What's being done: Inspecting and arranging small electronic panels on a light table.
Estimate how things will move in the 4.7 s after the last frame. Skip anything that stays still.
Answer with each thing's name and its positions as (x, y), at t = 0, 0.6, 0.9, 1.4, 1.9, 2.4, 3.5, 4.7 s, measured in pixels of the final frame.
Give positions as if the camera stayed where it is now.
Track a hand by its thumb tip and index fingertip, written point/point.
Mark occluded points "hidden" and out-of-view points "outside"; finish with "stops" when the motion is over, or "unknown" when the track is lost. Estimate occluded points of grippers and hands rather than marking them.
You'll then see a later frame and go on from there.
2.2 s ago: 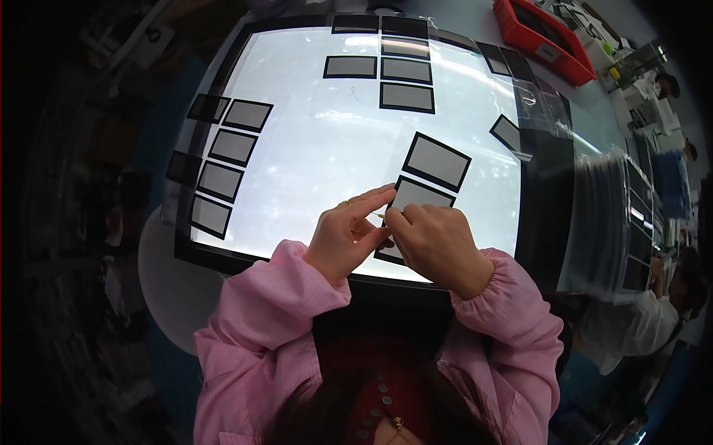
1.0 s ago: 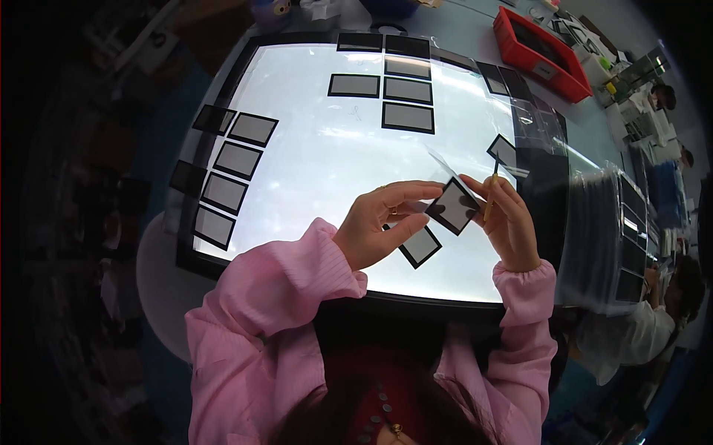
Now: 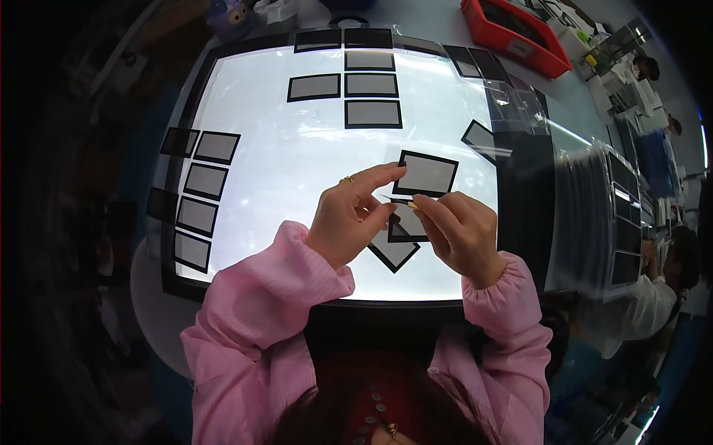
yellow craft knife: (408, 204) (400, 207) (436, 196) (487, 198) stops
black-framed glass panel: (426, 175) (434, 184) (423, 170) (352, 108) (409, 158) (415, 161) (415, 201) (301, 176)
black-framed glass panel: (410, 221) (407, 228) (409, 215) (364, 173) (406, 230) (428, 218) (434, 238) (434, 238)
black-framed glass panel: (392, 251) (392, 251) (392, 251) (382, 233) (456, 207) stops
clear film sheet with panels: (343, 82) (343, 82) (343, 82) (343, 82) (343, 82) (343, 82) (335, 217) (338, 213)
left hand: (390, 211)/(402, 169) (391, 217)/(413, 181) (379, 207)/(402, 167) (322, 170)/(315, 116) (366, 218)/(369, 156) (323, 138)/(324, 126) (330, 291)/(338, 263) (266, 179)/(269, 182)
right hand: (419, 211)/(418, 198) (409, 213)/(409, 204) (446, 204)/(449, 198) (384, 279)/(377, 235) (440, 177)/(425, 159) (441, 165)/(432, 181) (444, 205)/(441, 225) (404, 209)/(406, 187)

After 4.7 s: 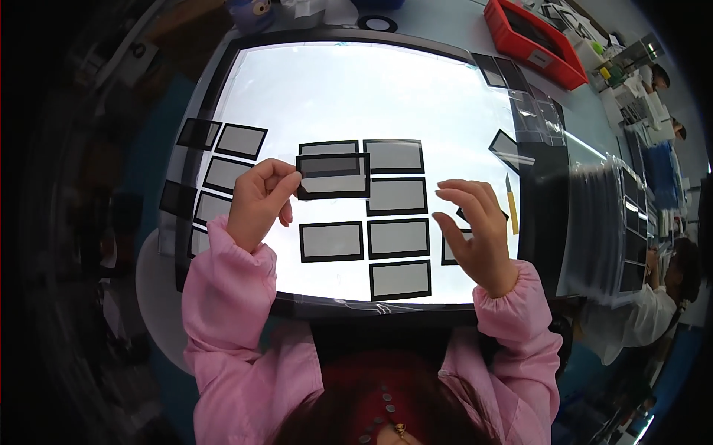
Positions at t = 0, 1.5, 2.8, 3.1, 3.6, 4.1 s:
black-framed glass panel: (333, 176) (329, 201) (334, 203) (332, 203) (331, 202) (346, 151)
left hand: (296, 177)/(298, 180) (298, 209)/(289, 176) (301, 213)/(295, 180) (301, 215)/(295, 183) (298, 209)/(292, 183) (351, 274)/(359, 220)
right hand: (437, 214)/(441, 194) (367, 223)/(357, 212) (372, 226)/(362, 215) (370, 226)/(359, 216) (370, 224)/(357, 213) (479, 185)/(471, 173)

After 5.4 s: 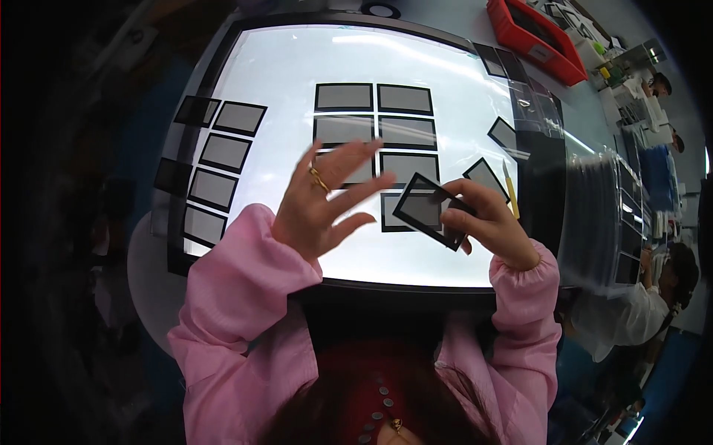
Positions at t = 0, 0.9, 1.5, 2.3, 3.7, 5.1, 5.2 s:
black-framed glass panel: (432, 210) (472, 129) (480, 119) stops
black-framed glass panel: (486, 181) (486, 181) (476, 175) (342, 221) stops
left hand: (363, 218)/(384, 177) (322, 238)/(325, 225) (333, 243)/(335, 218) (298, 240)/(305, 231) (300, 226)/(306, 221) stops
right hand: (440, 215)/(434, 199) (483, 164)/(491, 139) (492, 206)/(494, 203) (388, 240)/(375, 231) (385, 242)/(377, 232) stops

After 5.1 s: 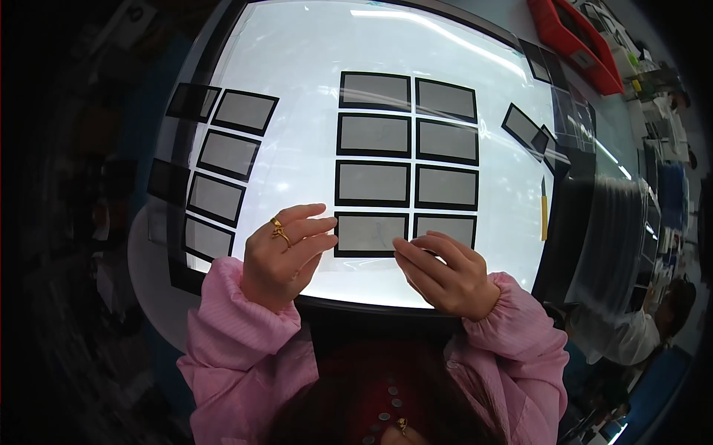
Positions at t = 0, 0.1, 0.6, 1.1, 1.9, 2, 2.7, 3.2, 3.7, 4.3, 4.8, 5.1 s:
black-framed glass panel: (374, 135) (374, 135) (374, 135) (374, 135) (374, 135) (374, 135) (374, 135) (374, 135) (374, 135) (417, 147) hidden hidden
black-framed glass panel: (371, 235) (371, 234) (373, 232) (372, 233) (376, 234) (377, 234) (375, 234) (377, 232) (377, 228) (426, 236) hidden hidden
clear film sheet with panels: (413, 161) (413, 161) (413, 161) (413, 161) (413, 161) (413, 161) (413, 161) (413, 161) (413, 161) (454, 162) (643, 252) (658, 261)
left hand: (321, 239)/(328, 241) (320, 238)/(328, 240) (319, 236)/(328, 239) (321, 236)/(326, 238) (326, 238)/(334, 239) (327, 238)/(335, 239) (325, 238)/(330, 240) (324, 240)/(332, 243) (387, 294)/(412, 237) (384, 284)/(398, 219) (382, 265)/(397, 211) (335, 242)/(333, 198)
right hand: (410, 263)/(404, 253) (410, 263)/(403, 253) (412, 261)/(407, 253) (410, 260)/(406, 254) (416, 259)/(412, 252) (416, 259)/(412, 252) (414, 259)/(410, 253) (410, 264)/(408, 254) (510, 256)/(520, 215) (495, 219)/(494, 216) (651, 303)/(649, 297) (657, 300)/(666, 291)

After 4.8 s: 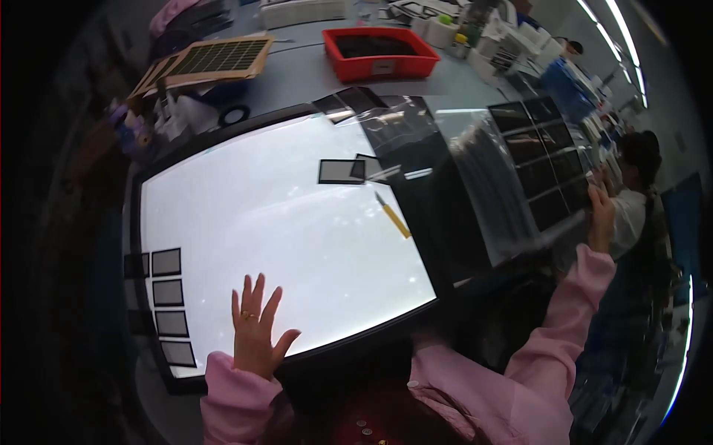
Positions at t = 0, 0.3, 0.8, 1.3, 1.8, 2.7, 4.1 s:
black-framed glass panel: (341, 171) (341, 171) (341, 171) (341, 171) (330, 166) (231, 238) (232, 244)
clear film sheet with panels: (156, 309) (156, 309) (188, 282) (268, 249) (279, 253) (270, 252) (270, 252)
left hand: (298, 331)/(279, 290) (257, 330)/(237, 301) (251, 357)/(221, 319) (324, 325)/(305, 291) (331, 339)/(311, 298) (223, 250)/(216, 258) (227, 259)/(217, 265)
right hand: (592, 188)/(587, 186) (575, 183)/(577, 167) (394, 163)/(388, 151) (382, 178)/(390, 148) (349, 179)/(350, 156) (257, 232)/(270, 225) (260, 242)/(269, 227)

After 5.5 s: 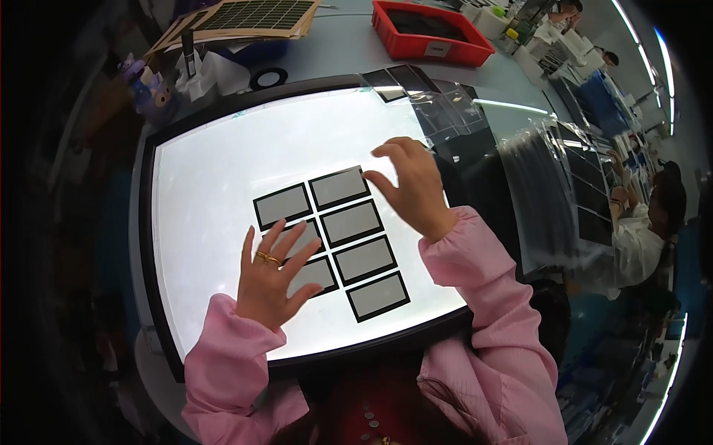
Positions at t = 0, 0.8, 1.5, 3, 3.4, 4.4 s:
black-framed glass panel: (294, 239) (269, 220) (281, 240) stops
black-framed glass panel: hidden (458, 182) (369, 260) (415, 281) (437, 229) (421, 270)
clear film sheet with panels: (326, 249) (302, 229) (319, 263) stops
clear film sheet with panels: (428, 102) (428, 102) (442, 107) (396, 341) (399, 340) (396, 327)
left hand: (316, 285)/(317, 242) (257, 237)/(253, 219) (343, 256)/(346, 259) (385, 279)/(391, 283) (390, 325)/(388, 283) (383, 297)/(401, 283)
right hand: (368, 176)/(379, 154) (477, 172)/(466, 190) (430, 160)/(436, 150) (440, 284)/(428, 259) (454, 231)/(448, 217) (428, 261)/(423, 251)

